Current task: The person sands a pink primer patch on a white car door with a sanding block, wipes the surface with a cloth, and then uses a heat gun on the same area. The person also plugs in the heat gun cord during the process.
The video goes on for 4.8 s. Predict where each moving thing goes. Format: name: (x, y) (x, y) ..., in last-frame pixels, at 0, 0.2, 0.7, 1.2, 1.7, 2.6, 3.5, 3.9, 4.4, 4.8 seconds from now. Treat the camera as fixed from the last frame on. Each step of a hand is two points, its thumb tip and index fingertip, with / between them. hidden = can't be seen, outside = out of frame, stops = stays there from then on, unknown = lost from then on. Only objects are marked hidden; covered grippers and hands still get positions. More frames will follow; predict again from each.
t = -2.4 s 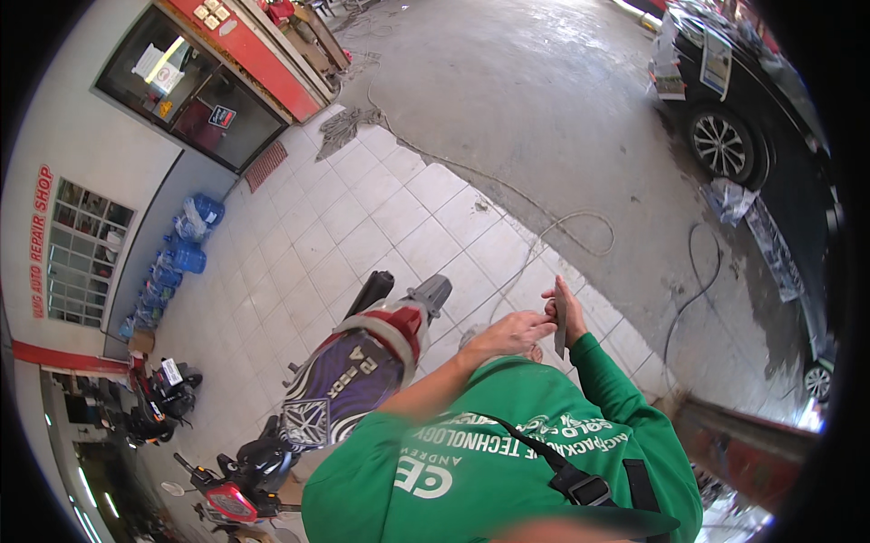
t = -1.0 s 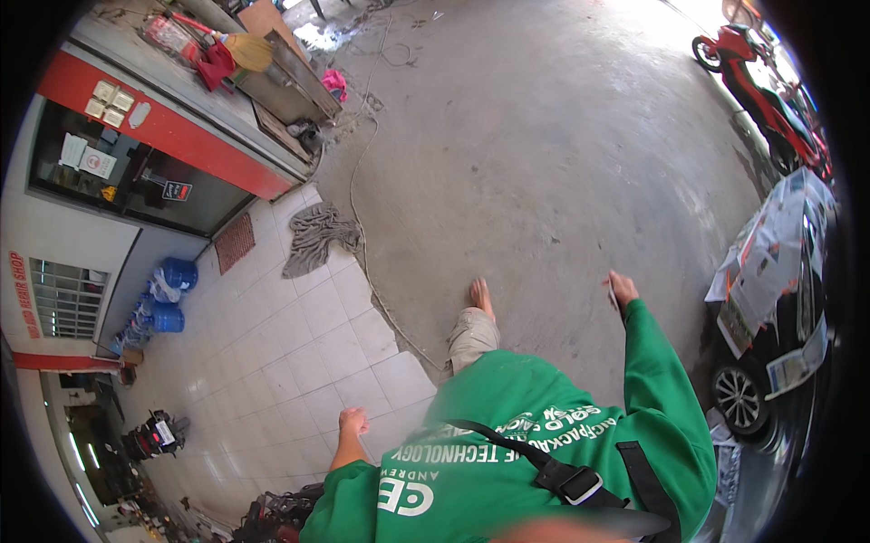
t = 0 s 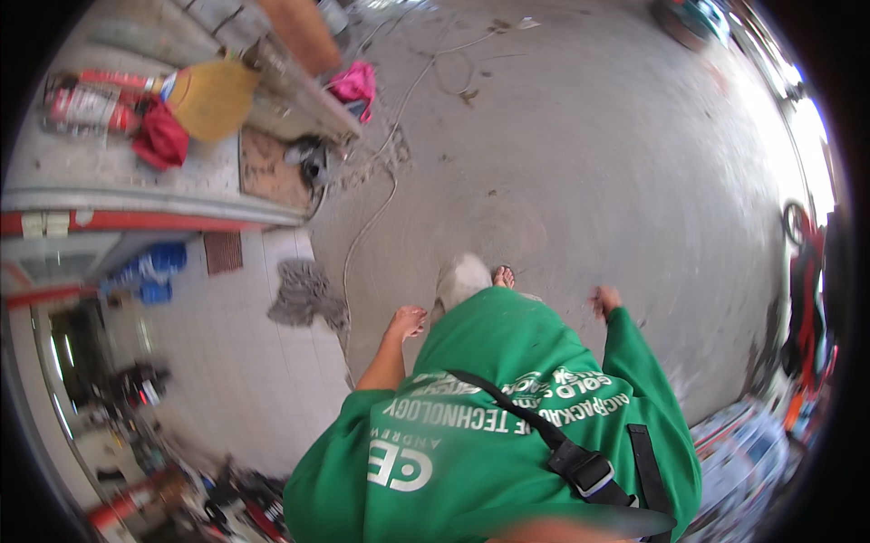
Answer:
dark gray sandpaper sheet: (610, 254) (615, 179) (613, 96) (605, 45) outside outside outside outside hidden hidden
left hand: (426, 312)/(427, 315) (447, 298)/(449, 304) (446, 65)/(444, 71) (485, 67)/(484, 74) outside outside outside outside outside outside
right hand: (595, 288)/(589, 295) (597, 144)/(590, 147) (605, 142)/(601, 151) (592, 35)/(588, 41) outside outside outside outside outside outside

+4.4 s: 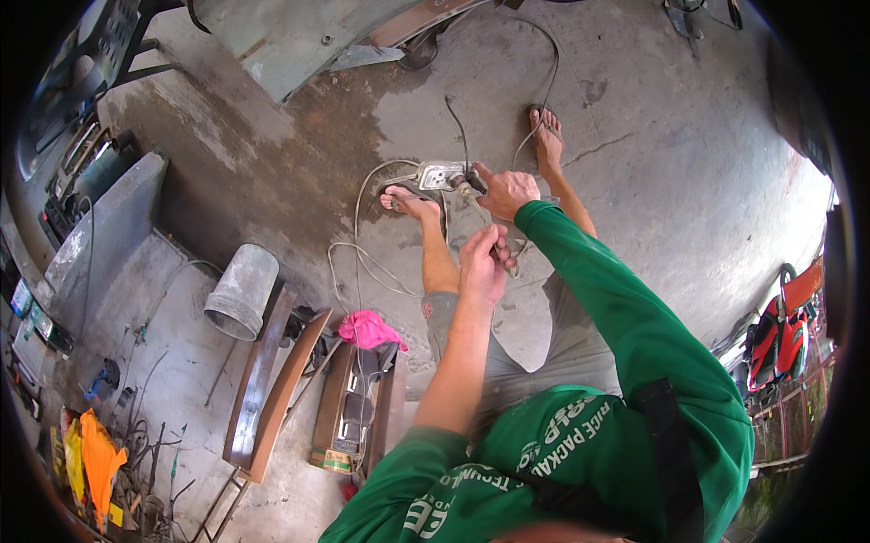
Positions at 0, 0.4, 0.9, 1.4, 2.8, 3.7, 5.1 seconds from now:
white power strip: (444, 176) (450, 177) (459, 185) (451, 194) (512, 152) (543, 176) (568, 109)
dark gray sandpaper sheet: hidden hidden hidden hidden (566, 196) (591, 183) (634, 160)
white cord with round plug: (465, 189) (470, 186) (483, 195) (482, 191) (447, 108) (475, 213) (536, 193)
left hand: (493, 227)/(501, 229) (496, 231)/(503, 233) (509, 227)/(518, 229) (489, 251)/(496, 256) (486, 157)/(489, 155) (513, 272)/(500, 275) (495, 243)/(503, 238)
right hand: (481, 198)/(481, 161) (481, 193)/(479, 162) (484, 193)/(491, 182) (473, 197)/(485, 184) (525, 172)/(540, 168) (561, 165)/(576, 151) (596, 119)/(599, 130)

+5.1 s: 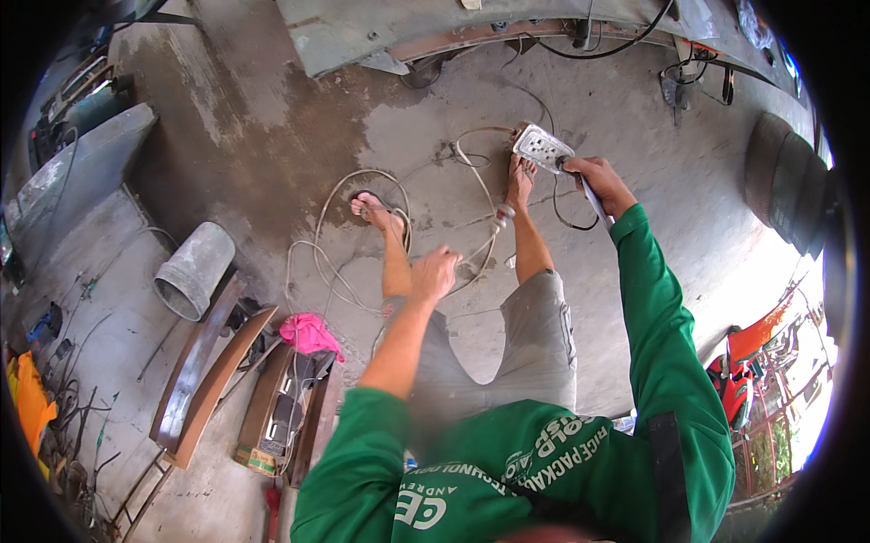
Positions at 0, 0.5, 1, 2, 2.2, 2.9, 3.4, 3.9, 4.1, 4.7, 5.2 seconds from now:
orange heat gun: hidden hidden hidden hidden hidden hidden (798, 199) outside (311, 539) (336, 497) (374, 525)
white power strip: (544, 149) (554, 139) (579, 183) (493, 181) (453, 204) (469, 326) (466, 403) outside outside (546, 426) (522, 434)
dark gray sandpaper sheet: (595, 204) (610, 201) (632, 224) (588, 270) (711, 139) outside (731, 217) (520, 431) (439, 472) (386, 467) (385, 503)
white cord with round plug: (503, 214) (420, 211) (468, 222) hidden hidden hidden hidden hidden hidden hidden hidden
left hand: (452, 263)/(460, 259) (444, 280)/(443, 274) (453, 166)/(455, 171) (470, 186)/(481, 183) (435, 207)/(456, 193) (471, 335)/(485, 314) (469, 413)/(477, 391) outside outside (536, 422)/(537, 422) (513, 434)/(513, 427)
right hand: (567, 162)/(568, 173) (579, 153)/(582, 167) (598, 178)/(594, 189) (568, 210)/(580, 183) (736, 61)/(701, 61) unknown

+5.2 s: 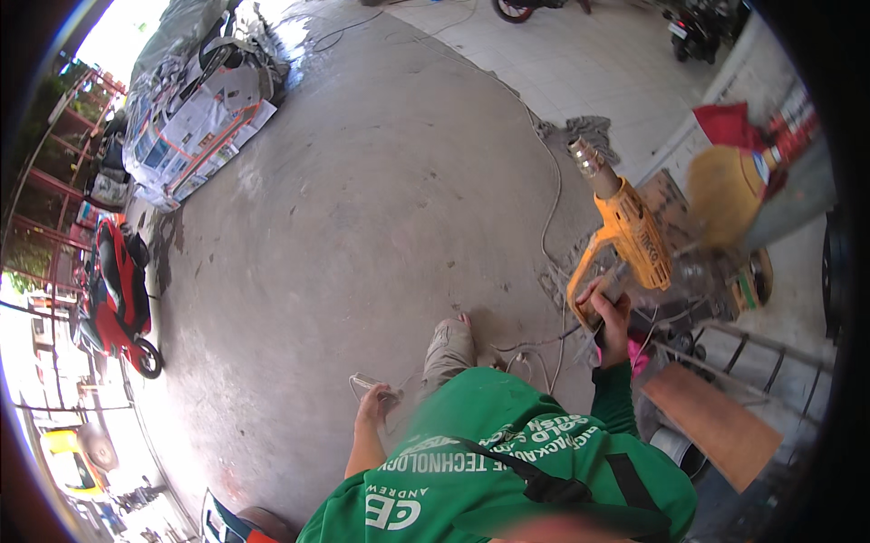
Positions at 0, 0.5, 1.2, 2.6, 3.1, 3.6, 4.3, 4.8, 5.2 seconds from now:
orange heat gun: (631, 231) (517, 101) outside outside outside outside outside outside outside
white power strip: (372, 388) (360, 276) (368, 135) (329, 37) (306, 22) (301, 3) (292, 2) outside outside
dark gray sandpaper sheet: (590, 339) (535, 176) (460, 18) outside outside outside outside outside outside
left hand: (385, 386)/(389, 388) (369, 273)/(376, 276) (376, 130)/(384, 136) (330, 34)/(336, 37) (307, 20)/(310, 22) (304, 2)/(308, 1) (294, 1)/(296, 2) outside outside
right hand: (598, 298)/(597, 280) (540, 132)/(528, 135) (449, 4)/(449, 9) outside outside outside outside outside outside

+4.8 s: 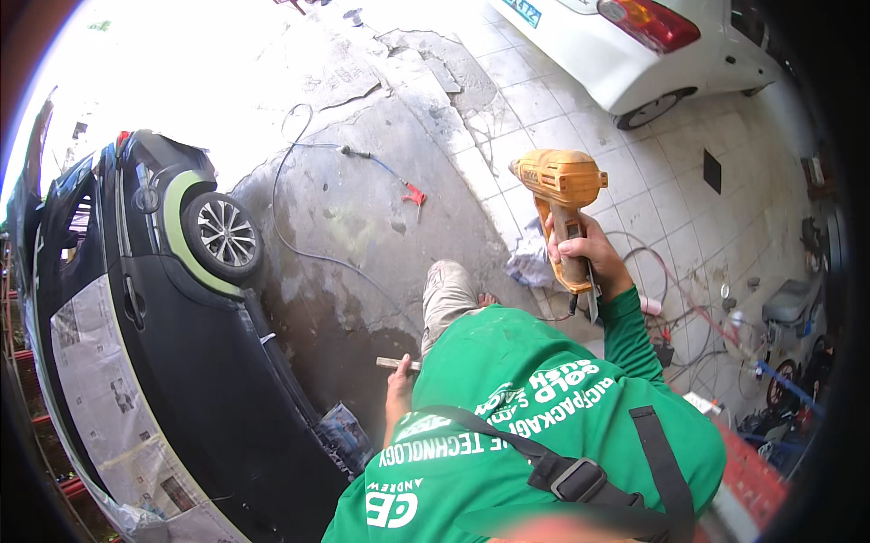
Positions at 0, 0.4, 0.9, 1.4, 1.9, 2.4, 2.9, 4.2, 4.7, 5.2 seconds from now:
orange heat gun: (559, 178) (506, 19) outside outside outside hidden hidden outside outside outside
white power strip: (398, 364) (340, 159) outside outside outside outside outside outside outside outside
dark gray sandpaper sheet: (593, 301) (553, 77) outside outside outside hidden hidden outside outside outside
left hand: (407, 355)/(410, 362) (339, 144)/(348, 154) outside outside outside outside outside outside outside outside
right hand: (567, 245)/(550, 226) (520, 46)/(508, 49) outside outside outside unknown

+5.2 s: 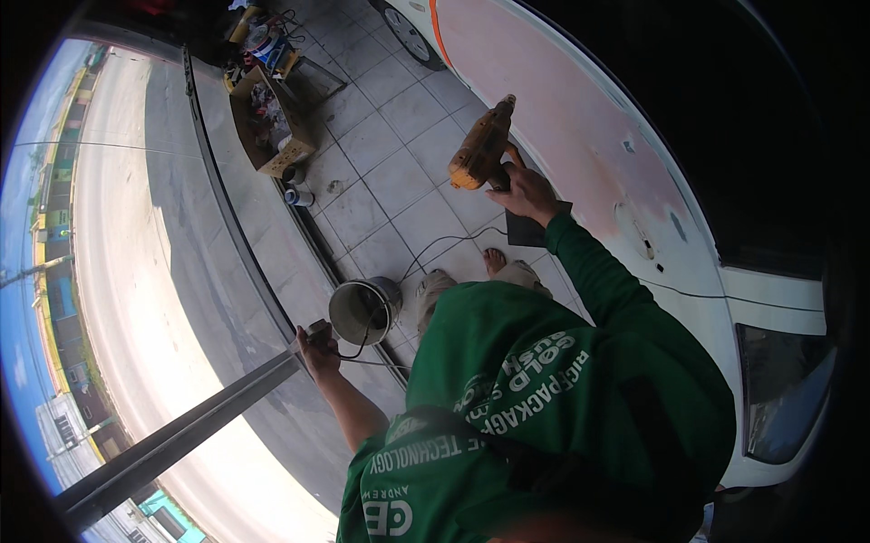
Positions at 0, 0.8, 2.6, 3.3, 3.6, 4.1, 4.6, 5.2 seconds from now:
orange heat gun: (481, 148) (545, 239) (608, 216) (425, 53) (426, 54) (514, 130) (572, 228) (528, 229)
white power strip: (311, 335) (339, 295) hidden hidden hidden hidden hidden hidden
dark gray sandpaper sheet: (533, 227) (541, 329) (595, 324) (482, 117) (483, 119) (555, 228) (554, 327) (540, 300)
left hand: (297, 329)/(314, 325) (334, 283)/(346, 288) (343, 271)/(355, 275) (354, 328)/(366, 326) (353, 329)/(365, 326) (343, 298)/(354, 297) (339, 280)/(350, 282) (337, 286)/(349, 287)
right hand: (490, 196)/(503, 180) (528, 281)/(544, 277) (583, 264)/(597, 253) (439, 92)/(457, 78) (440, 93)/(456, 79) (518, 184)/(536, 168) (547, 273)/(567, 268) (523, 270)/(539, 262)

